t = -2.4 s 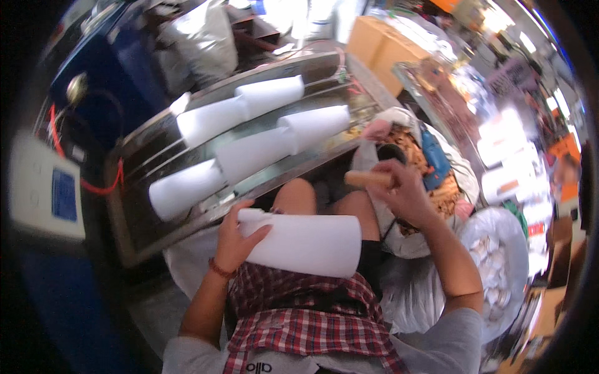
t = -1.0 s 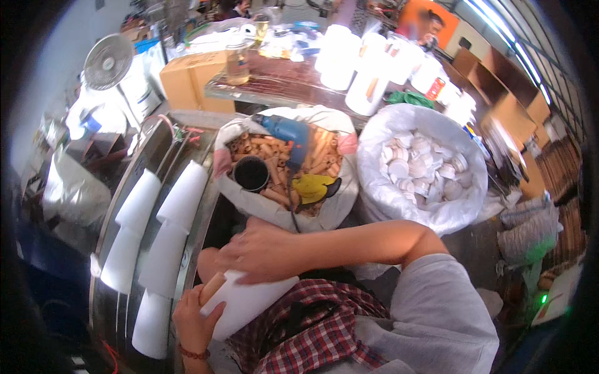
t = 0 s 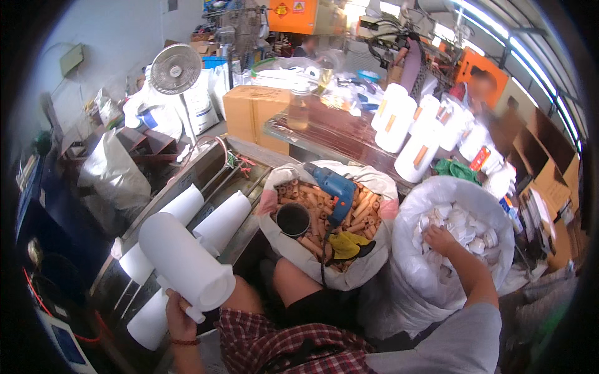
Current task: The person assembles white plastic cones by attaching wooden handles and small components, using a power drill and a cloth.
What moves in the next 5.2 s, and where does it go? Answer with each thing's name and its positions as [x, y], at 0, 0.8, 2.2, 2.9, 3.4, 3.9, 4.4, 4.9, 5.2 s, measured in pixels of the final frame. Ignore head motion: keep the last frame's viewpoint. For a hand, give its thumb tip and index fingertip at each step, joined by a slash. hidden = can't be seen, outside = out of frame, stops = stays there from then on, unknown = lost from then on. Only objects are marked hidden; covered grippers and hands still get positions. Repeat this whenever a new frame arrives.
white plastic jug: [185, 262] [173, 272] [170, 265] [262, 339] [263, 324] [269, 318] stops
wooden handle: [180, 302] [196, 302] [190, 307] [232, 321] [237, 311] [242, 302] stops
white plastic lid: hidden [209, 268] [229, 264] hidden hidden hidden hidden hidden hidden
blue power drill: [336, 189] [336, 189] [336, 189] [336, 189] [333, 186] [343, 189] [354, 234] [357, 247] [358, 249]
left hand: [175, 292]/[177, 287] [191, 294]/[194, 288] [183, 298]/[184, 301] [230, 321]/[227, 325] [260, 293]/[255, 287] [289, 221]/[286, 216] stops
right hand: [432, 244]/[428, 235] [224, 285]/[217, 260] [230, 290]/[239, 289] [374, 230]/[370, 225] [346, 192]/[338, 198] [356, 203]/[348, 206] [378, 252]/[368, 256] [375, 266]/[363, 267] [372, 269]/[360, 269]

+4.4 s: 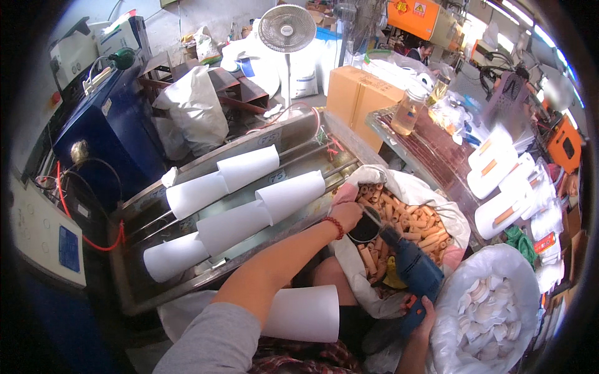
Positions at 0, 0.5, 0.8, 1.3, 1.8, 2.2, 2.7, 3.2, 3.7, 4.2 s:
white plastic jug: [299, 314] [299, 314] [299, 314] [299, 314] [299, 314] [299, 314] [299, 314] [299, 314] [299, 314] [281, 313]
blue power drill: [416, 268] [413, 282] [412, 285] [414, 286] [411, 288] [410, 287] [371, 268] stops
left hand: [359, 217]/[355, 216] [356, 221]/[354, 218] [357, 221]/[354, 215] [357, 224]/[356, 217] [356, 220]/[355, 217] [353, 207]/[351, 206] [294, 221]/[295, 217] [289, 229]/[290, 228] [289, 229]/[292, 222] [275, 284]/[274, 269]
right hand: [426, 296]/[414, 294] [415, 307]/[404, 301] [411, 309]/[400, 302] [410, 310]/[399, 303] [411, 312]/[397, 308] [414, 311]/[401, 307] [389, 289]/[377, 285] stops

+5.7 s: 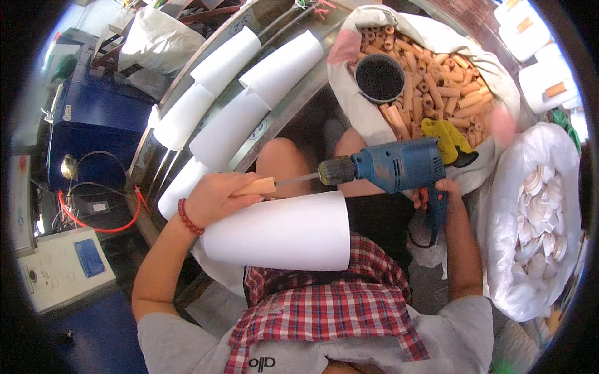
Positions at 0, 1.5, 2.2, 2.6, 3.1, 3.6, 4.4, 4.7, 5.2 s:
white plastic jug: [277, 232] [290, 267] [294, 253] [288, 268] [346, 100] [523, 44] [525, 39] stops
wooden handle: [256, 188] [247, 244] [243, 232] [240, 240] [384, 46] [533, 57] [521, 26] stops
blue power drill: [400, 165] [453, 77] [442, 58] stops
left hand: [255, 199]/[257, 177] [271, 253]/[247, 247] [218, 216]/[237, 171] [209, 215]/[228, 172] [134, 181]/[149, 158] [287, 191]/[288, 193] [431, 210]/[427, 203] [505, 210]/[481, 197] [507, 207]/[511, 199]
right hand: [438, 183]/[415, 175] [470, 107]/[457, 104] [360, 145]/[361, 123] [262, 247]/[271, 223] [388, 95]/[388, 90] [526, 41]/[515, 46] [542, 299]/[555, 302] [504, 298]/[496, 287] [511, 277]/[510, 271]

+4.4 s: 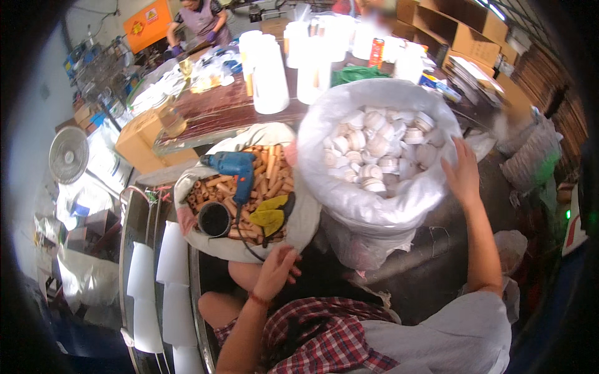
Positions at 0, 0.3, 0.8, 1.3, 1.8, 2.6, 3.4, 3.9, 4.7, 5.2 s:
sack of white lids: [379, 150] [380, 155] [382, 143] [384, 159] [383, 171] [387, 164] [380, 166] [364, 167] [316, 224] [316, 224]
left hand: [294, 252]/[295, 250] [341, 191]/[328, 204] [347, 184]/[345, 177] [334, 217]/[332, 200] [333, 233]/[334, 226] [345, 217]/[351, 215] [333, 223]/[325, 214] [340, 232]/[333, 219] outside outside
right hand: [443, 161]/[454, 140] [429, 205]/[422, 209] [421, 190]/[417, 190] [403, 221]/[404, 198] [387, 244]/[389, 233] [326, 139]/[333, 136] [339, 128]/[334, 114] [318, 118]/[315, 103] [242, 337]/[231, 335] [256, 322]/[245, 319]

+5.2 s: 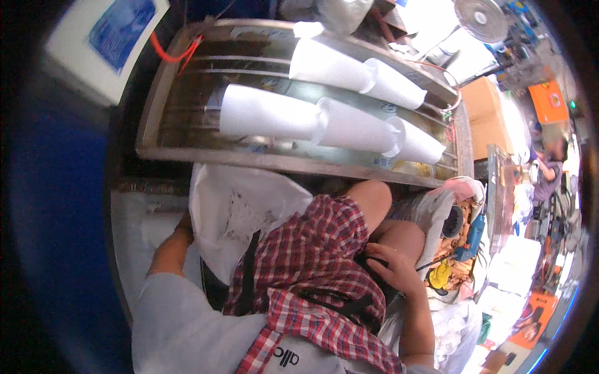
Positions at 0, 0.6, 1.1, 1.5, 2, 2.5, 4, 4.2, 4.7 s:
white plastic jug: [164, 229] [146, 210] [142, 195] [243, 208] [244, 224] [260, 204] [259, 62] [265, 55] [265, 55]
left hand: [194, 226]/[197, 213] [142, 208]/[136, 199] [112, 218]/[123, 212] [195, 177]/[208, 181] [204, 196]/[220, 199] [196, 171]/[222, 171] [208, 43]/[213, 48] [299, 75]/[300, 78] [433, 261]/[426, 261]
right hand: [372, 264]/[373, 247] [370, 258]/[369, 241] [334, 265]/[335, 241] [287, 269]/[288, 245] [280, 273]/[268, 246] [301, 257]/[300, 231] [382, 244]/[391, 232] [444, 252]/[454, 245] [443, 285]/[449, 281]

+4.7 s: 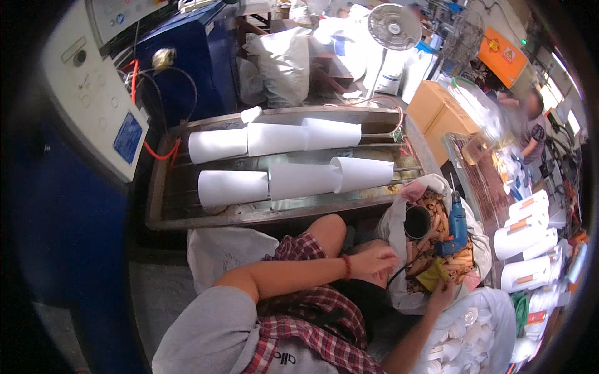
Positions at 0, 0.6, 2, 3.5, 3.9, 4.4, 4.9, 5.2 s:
yellow and black cloth: [433, 275] [430, 270] [426, 272] [283, 143] [313, 153] [322, 157] [370, 216] [450, 280]
white plastic jug: [362, 174] [362, 174] [333, 170] [330, 149] [305, 151] [313, 186] [294, 188] [298, 243]
left hand: [398, 259]/[395, 263] [413, 284]/[418, 281] [368, 186]/[366, 182] [280, 170]/[280, 160] [258, 164]/[264, 156] [284, 203]/[276, 182] [234, 173]/[256, 172] [254, 209]/[262, 206]
right hand: [440, 280]/[446, 274] [430, 271]/[439, 263] [434, 278]/[434, 275] [296, 122]/[299, 126] [303, 173]/[306, 156] [320, 156]/[321, 156] [368, 239]/[364, 226] [442, 282]/[450, 274]

